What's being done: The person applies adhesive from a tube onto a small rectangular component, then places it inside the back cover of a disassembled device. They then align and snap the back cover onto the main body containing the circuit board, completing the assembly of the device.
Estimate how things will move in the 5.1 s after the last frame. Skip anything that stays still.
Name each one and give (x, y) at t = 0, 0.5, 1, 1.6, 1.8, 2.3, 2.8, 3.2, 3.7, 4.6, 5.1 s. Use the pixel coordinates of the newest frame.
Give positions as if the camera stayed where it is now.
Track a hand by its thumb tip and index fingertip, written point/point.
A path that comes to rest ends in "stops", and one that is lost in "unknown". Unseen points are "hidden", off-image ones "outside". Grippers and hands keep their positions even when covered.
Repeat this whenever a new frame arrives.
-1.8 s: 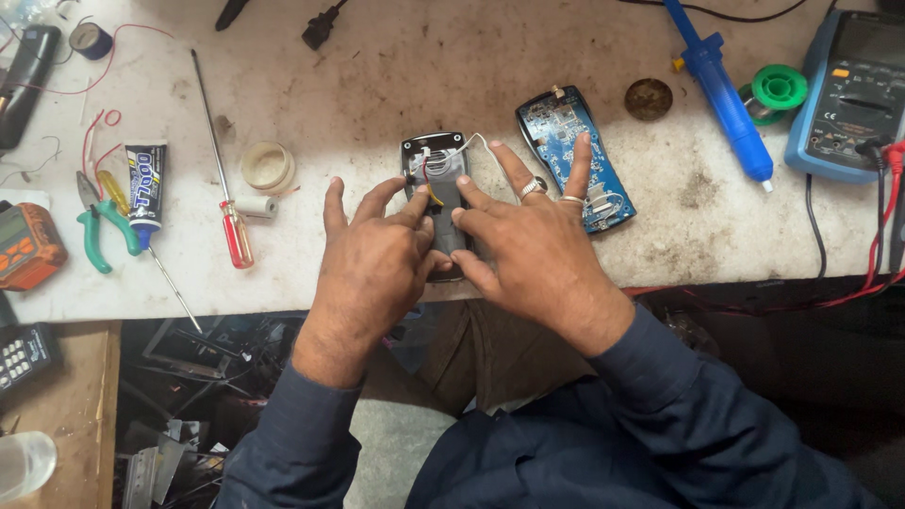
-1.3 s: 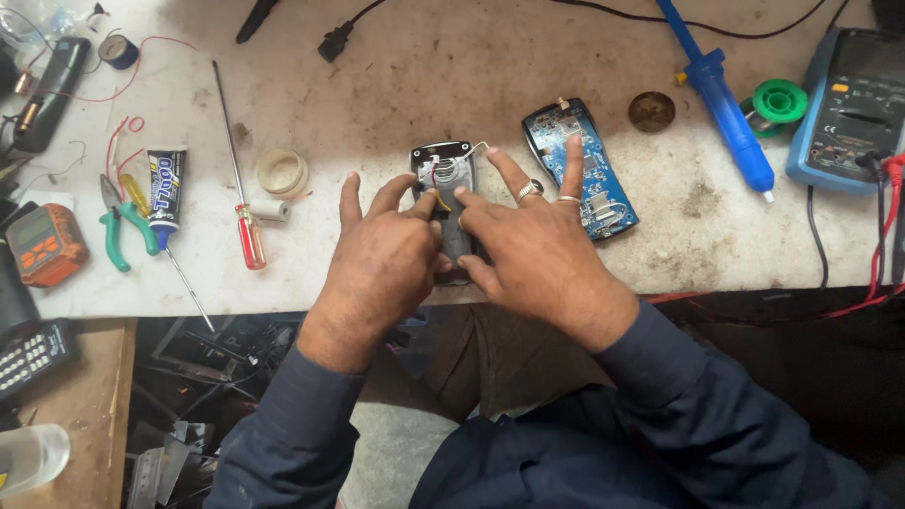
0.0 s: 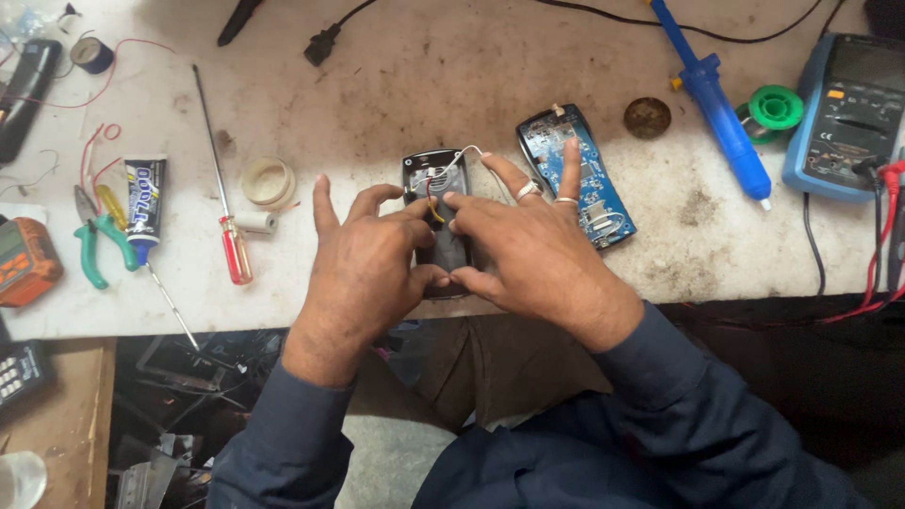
left hand: (437, 282)/(427, 252) (438, 279)/(426, 248) (439, 280)/(428, 247) (439, 280)/(428, 245) (440, 278)/(429, 247) (440, 279)/(427, 247) (442, 279)/(430, 243) (441, 274)/(432, 239) (444, 274)/(431, 226) stops
right hand: (459, 277)/(460, 233) (458, 280)/(462, 236) (459, 281)/(463, 236) (459, 285)/(463, 235) (460, 284)/(464, 239) (460, 281)/(462, 241) (463, 281)/(464, 242) (460, 276)/(447, 210) (459, 281)/(466, 238) (465, 275)/(456, 216) (459, 275)/(458, 220)

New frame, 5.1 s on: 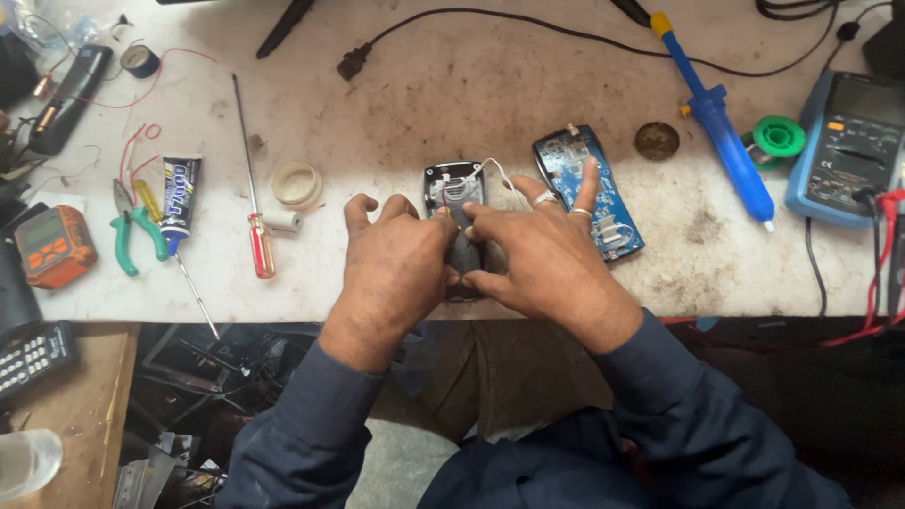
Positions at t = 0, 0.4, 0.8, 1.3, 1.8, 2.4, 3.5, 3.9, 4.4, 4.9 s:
left hand: (450, 277)/(444, 239) (388, 296)/(373, 266) (342, 454)/(323, 440) (390, 430)/(375, 417) (371, 454)/(355, 441) (339, 493)/(327, 474) (325, 198)/(341, 189) (344, 235)/(307, 219) (518, 272)/(410, 206) (538, 288)/(508, 234)
right hand: (471, 283)/(472, 231) (474, 266)/(473, 236) (556, 143)/(551, 159) (602, 124)/(586, 172) (676, 81)/(640, 147) (667, 120)/(649, 133) (607, 190)/(637, 168) (585, 203)/(622, 170) (577, 189)/(590, 175) (586, 190)/(572, 158)

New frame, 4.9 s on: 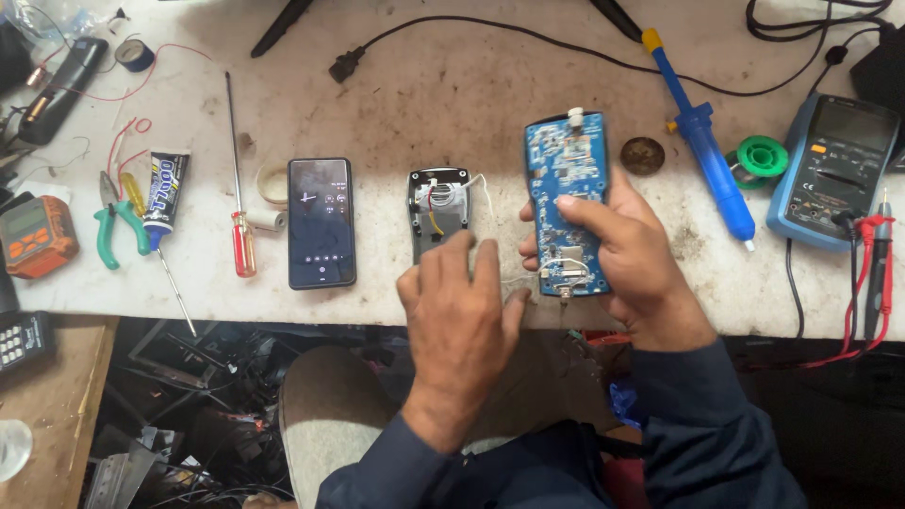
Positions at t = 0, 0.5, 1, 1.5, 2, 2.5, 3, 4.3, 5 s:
device main body with blue circuit board: (568, 206) (569, 200) (533, 208) (533, 211) (532, 211) (541, 202) (540, 208) (521, 207) (520, 203)
left hand: (520, 297)/(492, 242) (460, 229)/(486, 196) (443, 169)/(453, 154) (495, 175)/(489, 162) (509, 182)/(507, 174) (447, 239)/(389, 222) (452, 251)/(406, 229) (476, 261)/(480, 244) (471, 274)/(485, 253)
right hand: (570, 201)/(559, 168) (562, 193)/(553, 162) (512, 212)/(515, 173) (512, 215)/(506, 181) (505, 209)/(505, 183) (512, 205)/(509, 186) (528, 193)/(511, 180) (528, 202)/(507, 173) (518, 202)/(503, 171)

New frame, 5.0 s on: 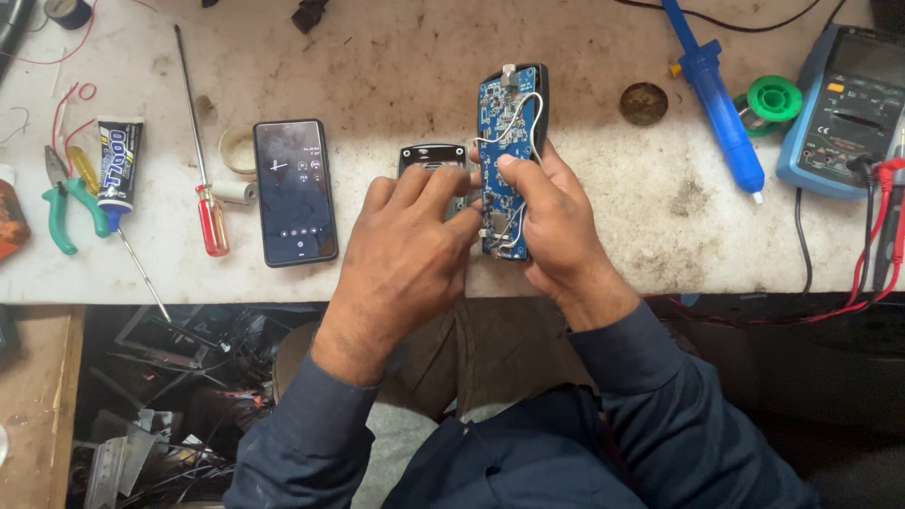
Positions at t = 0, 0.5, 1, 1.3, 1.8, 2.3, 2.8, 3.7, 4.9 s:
black plastic back cover: (433, 158) (433, 158) (433, 158) (436, 217) (424, 211) (437, 202) (427, 183) (440, 182) (479, 189)
device main body with blue circuit board: (511, 163) (508, 166) (513, 175) (507, 181) (512, 182) (519, 181) (505, 194) (504, 226) (506, 225)
left hand: (461, 242)/(474, 219) (454, 226)/(447, 193) (441, 251)/(384, 216) (453, 249)/(411, 227) (432, 223)/(414, 189) (434, 229)/(410, 175) (431, 209)/(405, 151) (432, 218)/(426, 152) (449, 234)/(453, 157)
right hand: (508, 162)/(491, 128) (505, 165)/(483, 139) (502, 173)/(490, 152) (498, 178)/(485, 160) (530, 150)/(484, 155) (563, 137)/(495, 118) (529, 150)/(545, 129) (551, 226)/(515, 156) (539, 231)/(526, 211)

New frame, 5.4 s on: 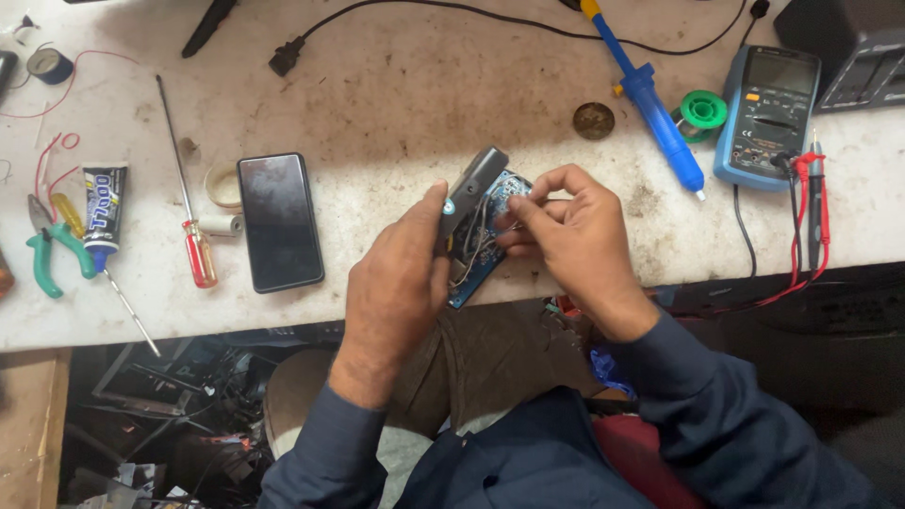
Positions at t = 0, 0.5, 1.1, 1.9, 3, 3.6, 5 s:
black plastic back cover: (467, 198) (482, 214) (485, 220) (438, 212) (452, 219) (455, 222) (459, 241)
device main body with blue circuit board: (485, 238) (496, 251) (515, 234) (476, 221) (489, 218) (493, 224) (499, 249)
left hand: (437, 257)/(437, 182) (453, 254)/(461, 194) (477, 280)/(475, 201) (450, 236)/(425, 178) (456, 249)/(435, 191) (461, 260)/(445, 195) (438, 327)/(433, 241)
right hand: (516, 201)/(524, 198) (516, 223)/(519, 216) (508, 243)/(527, 179) (480, 203)/(489, 140) (476, 229)/(480, 147) (483, 235)/(477, 151) (490, 287)/(516, 143)

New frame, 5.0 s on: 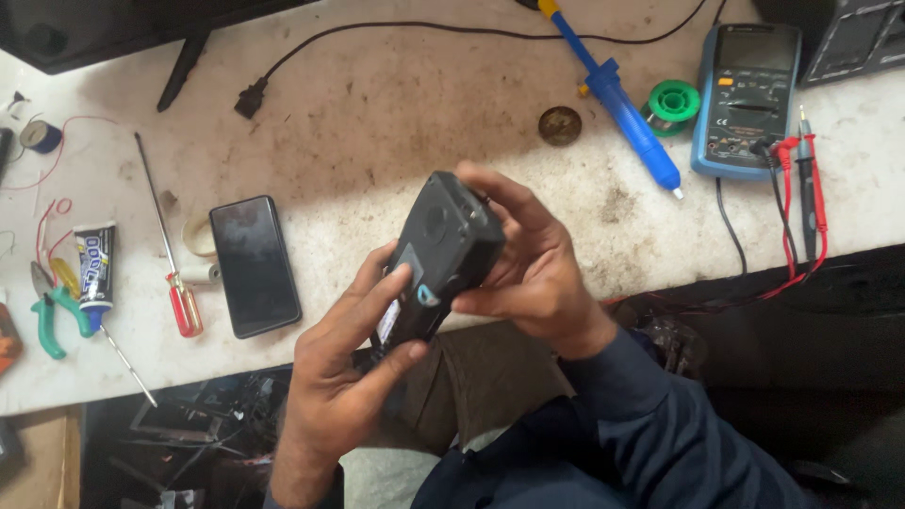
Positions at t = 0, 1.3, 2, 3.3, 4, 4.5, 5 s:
black plastic back cover: (427, 269) (424, 269) (444, 256) (481, 246) (482, 292) (470, 303) (469, 265)
device main body with blue circuit board: (460, 279) (456, 277) (463, 266) (493, 255) (474, 273) (462, 287) (448, 241)
left hand: (419, 355)/(402, 271) (420, 357)/(403, 264) (456, 355)/(410, 263) (468, 351)/(419, 262) (431, 356)/(379, 299) (416, 363)/(370, 309) (439, 329)/(386, 301)
right hand: (462, 313)/(474, 164) (460, 313)/(455, 175) (488, 222)/(461, 165) (494, 238)/(487, 152) (506, 305)/(516, 227) (503, 320)/(495, 248) (486, 260)/(437, 195)

